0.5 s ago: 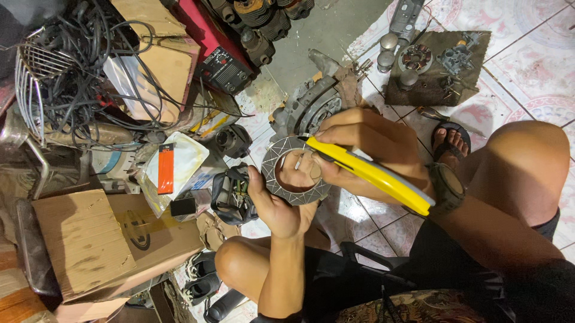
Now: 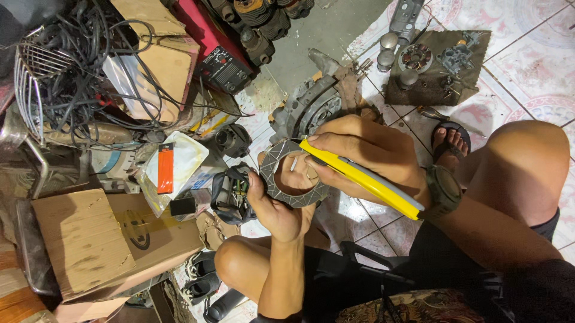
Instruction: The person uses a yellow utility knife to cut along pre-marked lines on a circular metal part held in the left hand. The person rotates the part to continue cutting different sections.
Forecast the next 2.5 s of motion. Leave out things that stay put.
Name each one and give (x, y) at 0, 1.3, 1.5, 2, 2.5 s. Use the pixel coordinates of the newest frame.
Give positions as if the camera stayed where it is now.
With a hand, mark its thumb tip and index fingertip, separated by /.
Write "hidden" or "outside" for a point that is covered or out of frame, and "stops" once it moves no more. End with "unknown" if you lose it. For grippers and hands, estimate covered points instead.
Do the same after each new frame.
yellow utility knife: (362, 178) (355, 186) (355, 188) (358, 192) (363, 197)
left hand: (253, 177)/(280, 152) (256, 180)/(273, 168) (256, 180)/(276, 177) stops
right hand: (314, 173)/(312, 144) (319, 176)/(313, 149) (318, 177)/(314, 149) (320, 179)/(316, 154) (319, 177)/(319, 158)

